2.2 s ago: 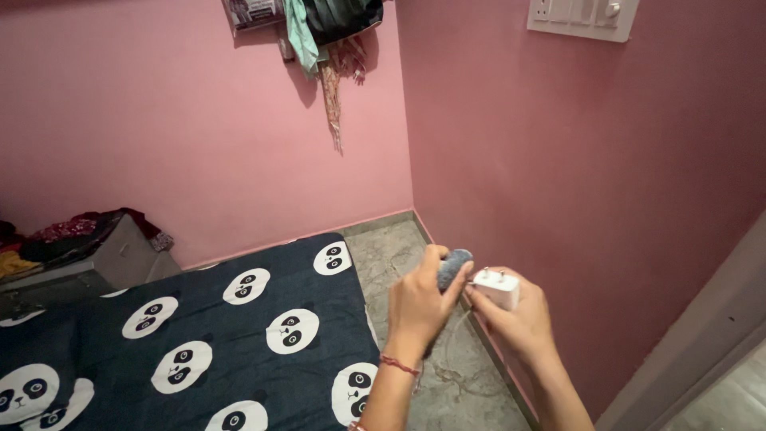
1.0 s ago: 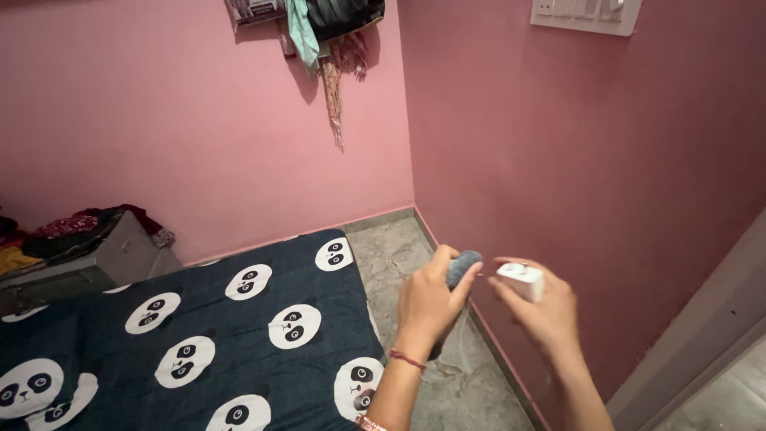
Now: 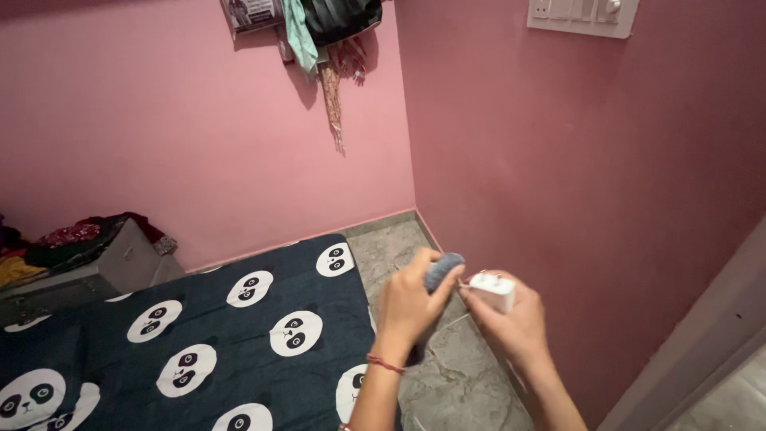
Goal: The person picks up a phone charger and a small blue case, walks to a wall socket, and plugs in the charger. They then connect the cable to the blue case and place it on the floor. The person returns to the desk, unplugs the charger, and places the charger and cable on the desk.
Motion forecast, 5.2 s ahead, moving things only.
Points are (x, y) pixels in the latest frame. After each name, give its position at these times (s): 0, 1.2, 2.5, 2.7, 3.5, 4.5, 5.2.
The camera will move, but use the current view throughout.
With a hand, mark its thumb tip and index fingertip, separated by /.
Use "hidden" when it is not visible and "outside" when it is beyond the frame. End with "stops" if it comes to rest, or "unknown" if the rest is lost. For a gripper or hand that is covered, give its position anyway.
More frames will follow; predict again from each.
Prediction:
white phone charger with cable: (493, 291) (520, 302) (514, 301) (525, 291) (516, 307) (492, 299) (486, 200)
blue-grey patterned cloth: (442, 273) (414, 267) (466, 283) (470, 299) (496, 268) (493, 251) (459, 173)
left hand: (459, 269)/(442, 262) (381, 249)/(380, 241) (485, 297)/(485, 265) (481, 291)/(477, 268) (476, 259)/(487, 253) (479, 236)/(474, 242) (468, 177)/(455, 171)
right hand: (469, 294)/(475, 283) (491, 296)/(497, 290) (490, 299)/(488, 278) (499, 287)/(496, 269) (503, 304)/(498, 291) (518, 279)/(478, 269) (482, 200)/(479, 194)

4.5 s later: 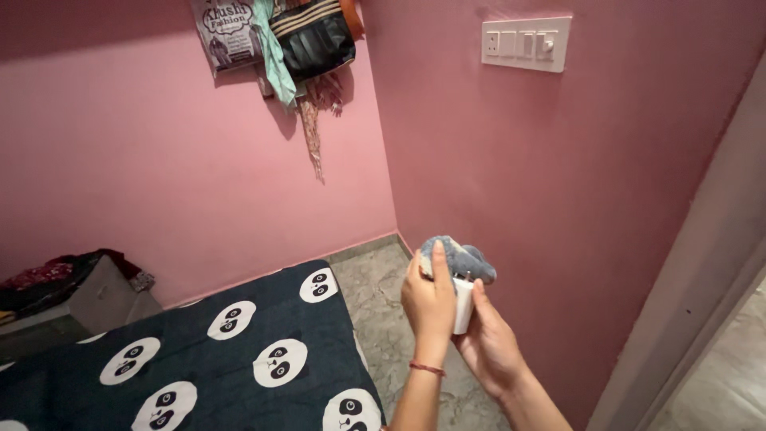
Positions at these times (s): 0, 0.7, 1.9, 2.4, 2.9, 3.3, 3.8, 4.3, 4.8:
white phone charger with cable: (461, 304) (446, 204) (458, 42) (472, 42) (474, 39) (479, 39) (485, 43) (482, 42) (478, 43)
blue-grey patterned cloth: (458, 260) (423, 192) (408, 99) (423, 86) (429, 72) (435, 69) (445, 76) (442, 84) (441, 88)
left hand: (444, 247)/(442, 253) (430, 194)/(420, 190) (455, 72)/(452, 57) (469, 65)/(467, 56) (471, 59)/(471, 60) (480, 56)/(478, 60) (487, 60)/(486, 63) (482, 57)/(481, 55) (488, 62)/(480, 52)
right hand: (482, 285)/(447, 278) (446, 215)/(445, 210) (482, 78)/(491, 60) (507, 75)/(506, 57) (507, 73)/(505, 53) (506, 73)/(505, 54) (506, 71)/(504, 54) (507, 69)/(505, 54) (511, 77)/(507, 57)

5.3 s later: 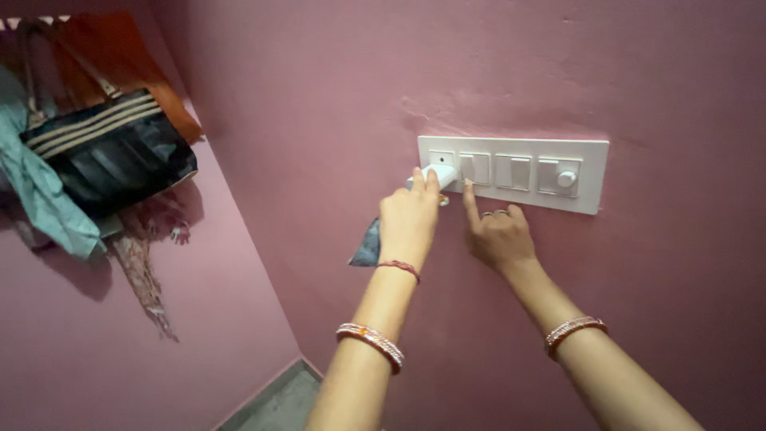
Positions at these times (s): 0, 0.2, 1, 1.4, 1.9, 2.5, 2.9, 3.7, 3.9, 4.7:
white phone charger with cable: (437, 176) (446, 181) (494, 188) hidden hidden hidden hidden hidden hidden hidden
blue-grey patterned cloth: (367, 245) (366, 273) outside hidden hidden hidden hidden hidden hidden hidden
left hand: (430, 197)/(426, 170) (433, 215)/(425, 184) outside unknown
right hand: (482, 218)/(466, 184) (481, 231)/(466, 184) outside/(326, 430) unknown

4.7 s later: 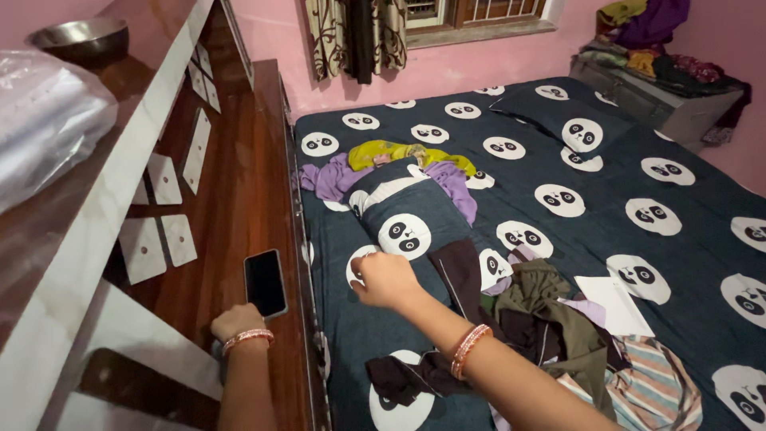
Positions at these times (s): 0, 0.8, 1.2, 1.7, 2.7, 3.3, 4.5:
blue-grey patterned cloth: hidden (482, 269) (632, 236) outside outside outside outside
left hand: (252, 320)/(250, 323) (484, 277)/(484, 244) (653, 235)/(615, 228) outside outside outside outside
right hand: (356, 287)/(363, 279) (487, 249)/(467, 249) (690, 280)/(653, 266) outside outside outside outside

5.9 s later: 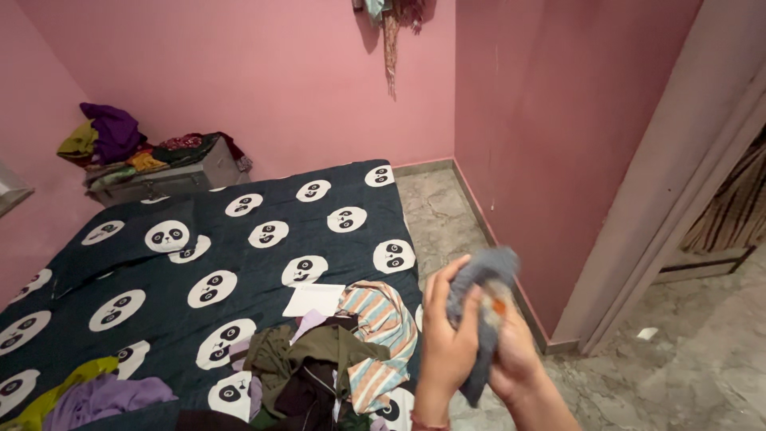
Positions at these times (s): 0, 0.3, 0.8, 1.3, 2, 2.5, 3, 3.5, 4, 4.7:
blue-grey patterned cloth: (483, 305) (472, 299) (456, 292) (455, 290) (454, 282) (500, 301) (499, 303) (499, 303) (489, 305) (497, 271)
left hand: (475, 291)/(460, 263) (459, 262)/(454, 265) (446, 248)/(447, 252) (455, 259)/(438, 253) (446, 249)/(440, 249) (500, 291)/(480, 260) (504, 292)/(484, 253) (503, 296)/(487, 256) (495, 299)/(480, 251) (499, 276)/(482, 251)
right hand: (494, 288)/(464, 283) (488, 286)/(462, 275) (475, 273)/(445, 270) (464, 278)/(440, 271) (480, 266)/(441, 265) (533, 282)/(491, 263) (520, 273)/(489, 267) (519, 274)/(493, 269) (523, 270)/(491, 265) (517, 261)/(489, 252)

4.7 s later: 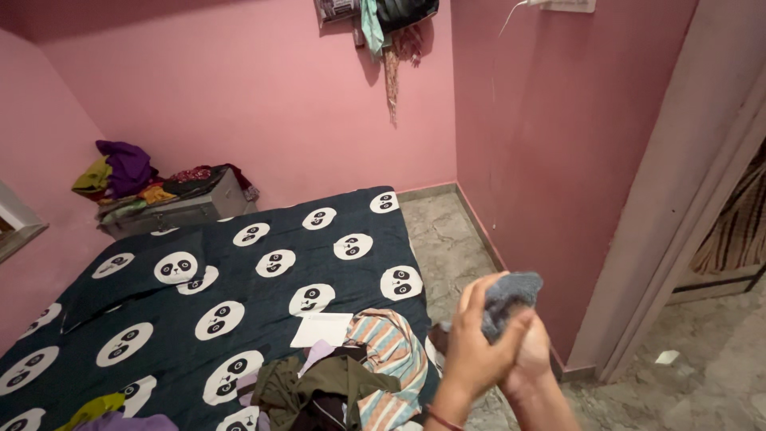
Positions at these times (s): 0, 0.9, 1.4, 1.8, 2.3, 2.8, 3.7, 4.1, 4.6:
blue-grey patterned cloth: (507, 302) (535, 203) (546, 179) (487, 131) (481, 92) (505, 82) (467, 110) (464, 132) (469, 99)
small light blue case: hidden (556, 237) (522, 202) (501, 181) hidden hidden (517, 120) (503, 125) (517, 141)
left hand: (510, 307)/(491, 282) (543, 200)/(535, 210) (547, 191)/(539, 167) (494, 134)/(483, 129) (488, 82)/(478, 87) (511, 80)/(501, 77) (503, 110)/(507, 108) (490, 127)/(491, 125) (470, 101)/(473, 99)
right hand: (527, 290)/(499, 281) (576, 217)/(536, 221) (550, 194)/(523, 195) (515, 158)/(491, 163) (495, 103)/(476, 105) (526, 88)/(507, 94) (518, 108)/(516, 107) (504, 112)/(502, 114) (523, 129)/(518, 126)

